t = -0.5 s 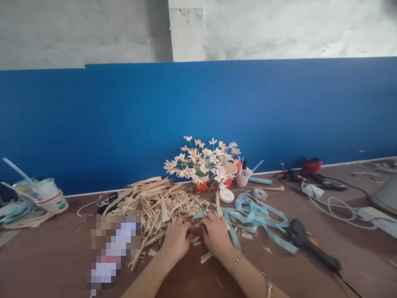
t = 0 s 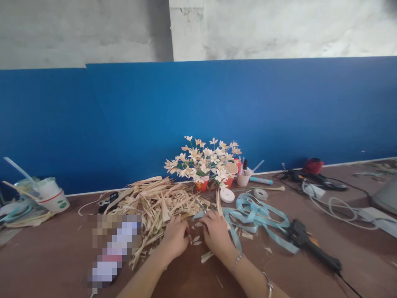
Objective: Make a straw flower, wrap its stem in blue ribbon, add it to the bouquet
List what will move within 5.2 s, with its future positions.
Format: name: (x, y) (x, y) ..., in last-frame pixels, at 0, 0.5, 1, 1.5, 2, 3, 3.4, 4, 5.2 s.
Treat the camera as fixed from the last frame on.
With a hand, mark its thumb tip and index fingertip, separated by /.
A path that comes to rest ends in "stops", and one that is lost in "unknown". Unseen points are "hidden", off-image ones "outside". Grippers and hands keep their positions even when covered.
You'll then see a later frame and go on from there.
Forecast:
small straw petal: (188, 234) (193, 227) (195, 219) (196, 220) hidden hidden hidden hidden hidden
small straw petal: (197, 238) (197, 238) (197, 238) (197, 238) (197, 238) (197, 238) (197, 236) (197, 233) (198, 224)
left hand: (188, 237)/(189, 234) (190, 227)/(190, 228) (192, 221)/(196, 223) (192, 226)/(195, 229) (191, 223)/(193, 227) (192, 232)/(194, 234) (192, 236)/(195, 237) (190, 238)/(195, 238) (192, 226)/(195, 229)
right hand: (206, 224)/(200, 225) (196, 228)/(195, 234) (201, 221)/(198, 224) (201, 225)/(199, 229) (205, 221)/(204, 225) (206, 223)/(204, 230) (205, 226)/(201, 229) (202, 236)/(201, 239) (202, 226)/(200, 230)

